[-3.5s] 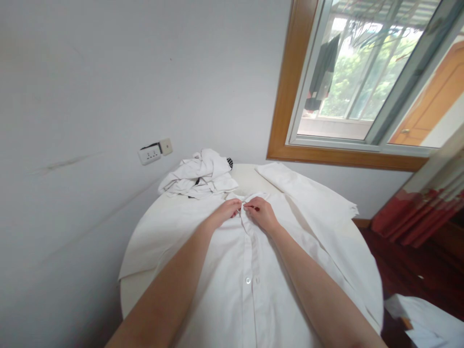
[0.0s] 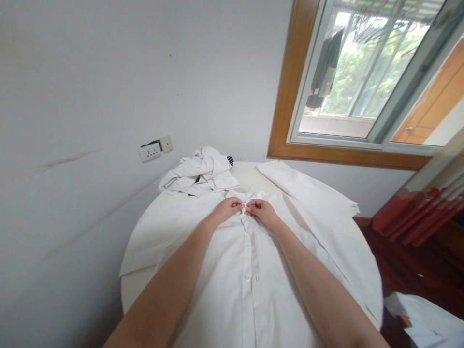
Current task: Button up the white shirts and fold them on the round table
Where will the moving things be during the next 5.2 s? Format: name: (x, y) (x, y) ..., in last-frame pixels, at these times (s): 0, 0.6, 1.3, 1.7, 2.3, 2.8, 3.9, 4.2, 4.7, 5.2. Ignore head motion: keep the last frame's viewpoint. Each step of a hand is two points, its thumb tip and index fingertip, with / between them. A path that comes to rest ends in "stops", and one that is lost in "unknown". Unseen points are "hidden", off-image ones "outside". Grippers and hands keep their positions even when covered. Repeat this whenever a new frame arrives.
white button-up shirt: (250, 270) (249, 268) (251, 267) (250, 242) (246, 257) (247, 263) stops
left hand: (243, 207)/(243, 209) (230, 196)/(230, 195) (223, 192)/(221, 192) (220, 166)/(220, 169) (233, 199)/(235, 191) (243, 209)/(241, 209) (246, 211)/(242, 213) (245, 208)/(241, 213) stops
right hand: (246, 209)/(248, 207) (269, 194)/(269, 194) (269, 190)/(269, 197) (267, 168)/(267, 175) (262, 194)/(260, 186) (255, 210)/(253, 209) (253, 212)/(251, 211) (248, 219)/(250, 213) (254, 214)/(251, 217) (249, 215)/(250, 215)

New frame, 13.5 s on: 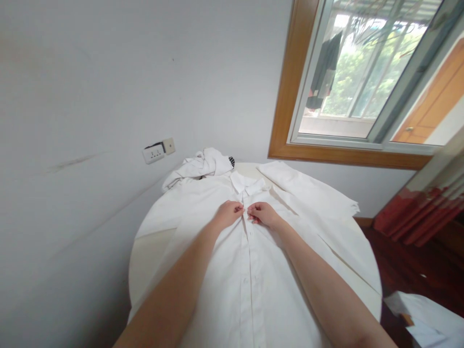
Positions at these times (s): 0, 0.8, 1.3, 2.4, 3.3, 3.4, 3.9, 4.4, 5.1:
left hand: (243, 211)/(243, 214) (244, 210)/(242, 211) (243, 215)/(239, 217) (249, 231)/(245, 232) (251, 233)/(247, 232) (250, 231)/(247, 231) (244, 227)/(245, 232) (249, 235)/(249, 232) (249, 227)/(247, 235)
right hand: (248, 212)/(249, 211) (263, 218)/(260, 211) (264, 210)/(260, 205) (251, 235)/(254, 231) (257, 228)/(257, 228) (257, 228)/(257, 227) (256, 227)/(255, 226) (256, 228)/(255, 228) (255, 231)/(252, 229)

